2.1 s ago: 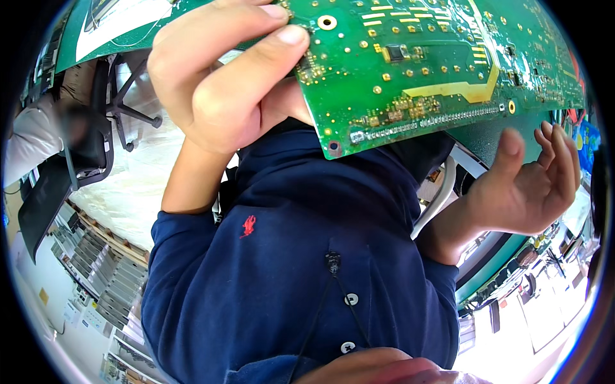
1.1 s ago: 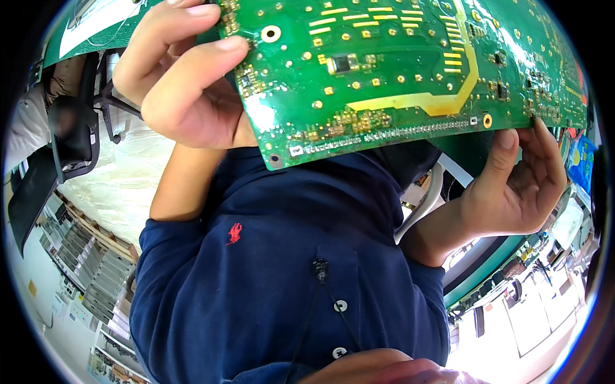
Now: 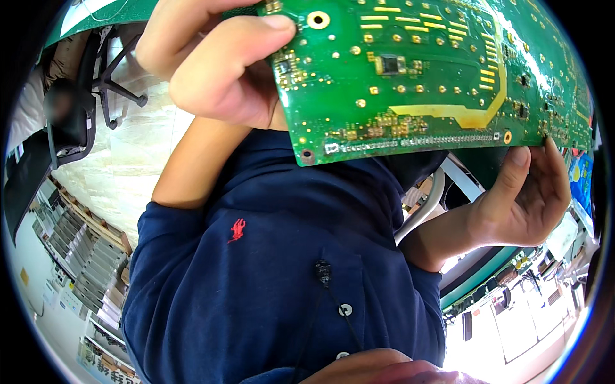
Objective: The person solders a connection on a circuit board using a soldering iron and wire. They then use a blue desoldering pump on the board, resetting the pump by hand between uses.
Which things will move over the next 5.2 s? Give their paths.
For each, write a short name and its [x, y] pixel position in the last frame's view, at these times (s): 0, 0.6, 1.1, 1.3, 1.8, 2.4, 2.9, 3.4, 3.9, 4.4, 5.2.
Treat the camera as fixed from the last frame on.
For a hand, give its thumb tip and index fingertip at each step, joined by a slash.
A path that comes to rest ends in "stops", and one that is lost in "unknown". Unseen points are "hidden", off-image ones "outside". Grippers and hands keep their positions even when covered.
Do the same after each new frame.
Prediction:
large green circuit board: [500, 62] [504, 61] [503, 58] [503, 60] [457, 13] outside [500, 4] [544, 32] [498, 37] [577, 95] [565, 78]
left hand: [265, 28]/[232, 39] [285, 36]/[266, 49] [299, 42]/[271, 45] [313, 22]/[247, 21] [323, 32]/[258, 33] [311, 58]/[281, 18] [242, 19]/outside unknown
right hand: [518, 135]/[551, 142] [520, 138]/[552, 142] [521, 137]/[553, 141] [539, 165]/[562, 147] [585, 154]/[579, 134] unknown

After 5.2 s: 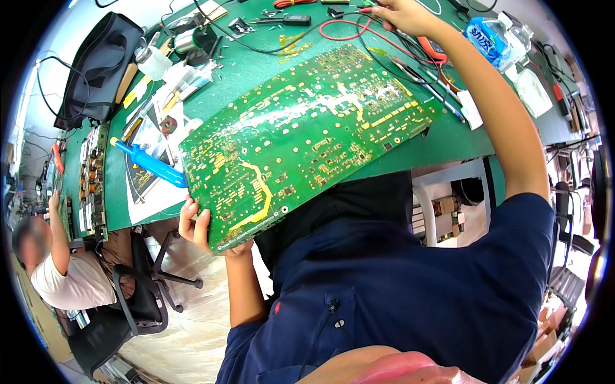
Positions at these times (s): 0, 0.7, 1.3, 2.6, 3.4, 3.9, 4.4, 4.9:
large green circuit board: [300, 132] [304, 127] [318, 109] [302, 97] stops
black-handled soldering iron: hidden hidden hidden hidden outside outside outside [377, 8]
thin silver solder wire: [177, 212] [177, 212] [177, 212] [177, 212] [177, 212] [177, 212] [177, 212] [192, 197]
left hand: [238, 233]/[204, 209] [229, 208]/[212, 195] [218, 182]/[224, 157] [264, 216]/[232, 182] [246, 180]/[219, 159] [151, 176]/[145, 172] [141, 136]/[137, 150] [143, 152]/[131, 159]
right hand: [375, 9]/[380, 17] [384, 32]/[388, 38] [390, 34]/[396, 35] outside outside outside outside [417, 5]/outside

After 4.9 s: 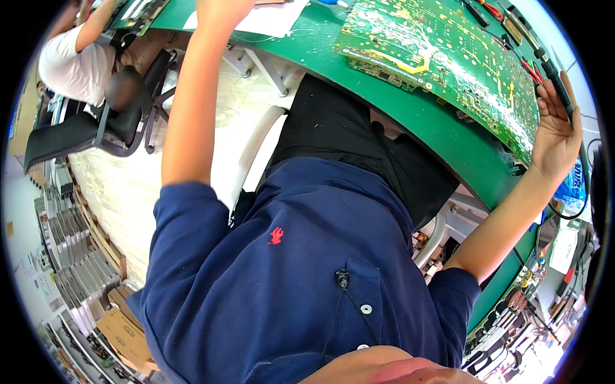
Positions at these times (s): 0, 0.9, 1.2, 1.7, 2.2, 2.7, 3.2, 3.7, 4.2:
black-handled soldering iron: [552, 75] [515, 83] [510, 98] [498, 106] [533, 125] [521, 91] [547, 116] [516, 101] [470, 87]
thin silver solder wire: [289, 35] [383, 37] [382, 40] [364, 46] [359, 55] [350, 46] [350, 31] [318, 39] [340, 52]
left hand: outside [343, 27]/[358, 17] [339, 38]/[357, 25] [335, 48]/[335, 30] [323, 53]/[320, 32] [299, 49]/[296, 31] [291, 40]/[283, 24] [254, 49]/[248, 28] [301, 56]/[299, 38]
right hand: [577, 108]/[559, 74] [549, 115]/[517, 72] [564, 143]/[518, 78] [524, 136]/[506, 87] [557, 143]/[547, 131] [547, 126]/[530, 94] [572, 133]/[560, 130] unknown

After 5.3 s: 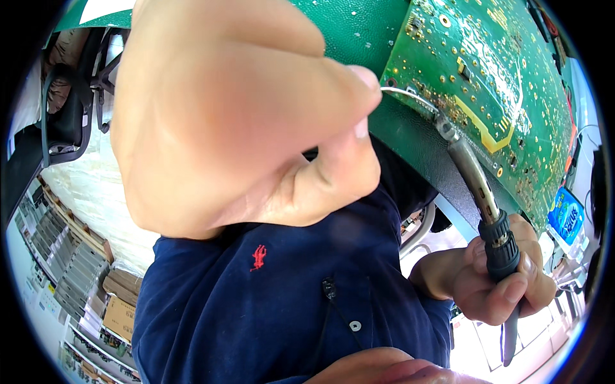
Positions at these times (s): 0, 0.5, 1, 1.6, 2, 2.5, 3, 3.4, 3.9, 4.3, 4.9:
black-handled soldering iron: [497, 235] [494, 232] [490, 231] [489, 232] [489, 230] [490, 231] [493, 230] [494, 225] [494, 226] [494, 224] [497, 221]
thin silver solder wire: [407, 93] [409, 102] [410, 106] [412, 109] [415, 111] hidden hidden hidden hidden hidden hidden
left hand: [319, 95]/[350, 70] [330, 86]/[373, 69] [339, 79]/[391, 79] [342, 75]/[390, 79] [344, 77]/[388, 80] [329, 53]/[354, 28] outside outside outside outside outside
right hand: [517, 286]/[515, 270] [521, 284]/[508, 276] [513, 284]/[503, 275] [508, 280]/[501, 279] [509, 285]/[518, 262] [509, 289]/[518, 263] [512, 285]/[521, 259] [520, 266]/[509, 276] [528, 263]/[512, 274] [522, 277]/[518, 259] [526, 264]/[518, 260]

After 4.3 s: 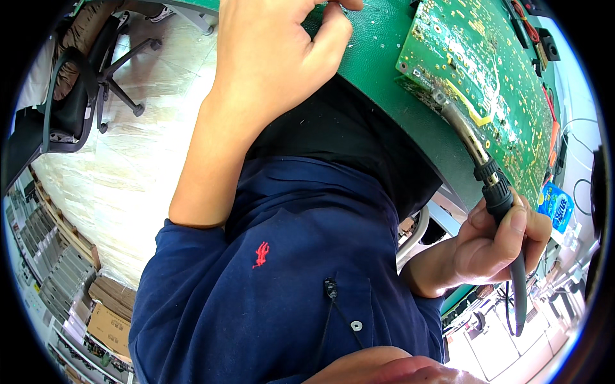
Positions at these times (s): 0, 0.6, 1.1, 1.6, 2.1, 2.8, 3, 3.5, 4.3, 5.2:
black-handled soldering iron: [490, 179] [492, 179] [493, 176] [484, 180] [478, 170] [483, 168] [486, 173] stops
left hand: [331, 4]/[344, 2] [329, 5]/[341, 2] [327, 4]/[339, 3] outside outside unknown
right hand: [525, 214]/[517, 209] [525, 207]/[518, 212] [527, 203]/[515, 211] [508, 191]/[503, 206] [491, 180]/[490, 192] [502, 179]/[497, 190] [506, 182]/[500, 193] [507, 184]/[500, 198] [504, 183]/[498, 194] [502, 182]/[497, 193]

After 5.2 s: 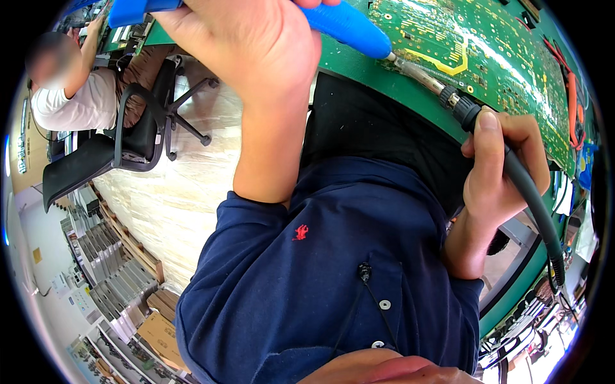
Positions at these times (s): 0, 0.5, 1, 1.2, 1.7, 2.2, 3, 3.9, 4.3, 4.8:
black-handled soldering iron: [465, 109] [466, 111] [465, 110] [467, 112] [529, 117] [565, 89] hidden [467, 23] [533, 79] [528, 159]
blue desoldering pump: [269, 6] [268, 5] [257, 8] [193, 27] [175, 40] [156, 57] [356, 76] [380, 95] [389, 83] [394, 146]
left hand: outside outside outside [79, 90]/[119, 33] [66, 108]/[90, 72] [60, 84]/[100, 26] [383, 88]/[401, 46] [440, 107]/[432, 107] [415, 88]/[403, 73] [368, 163]/[368, 130]
right hand: [484, 111]/[487, 125] [485, 111]/[487, 125] [487, 110]/[487, 126] [496, 117]/[497, 129] [562, 153]/[542, 124] [591, 176]/[567, 109] unknown

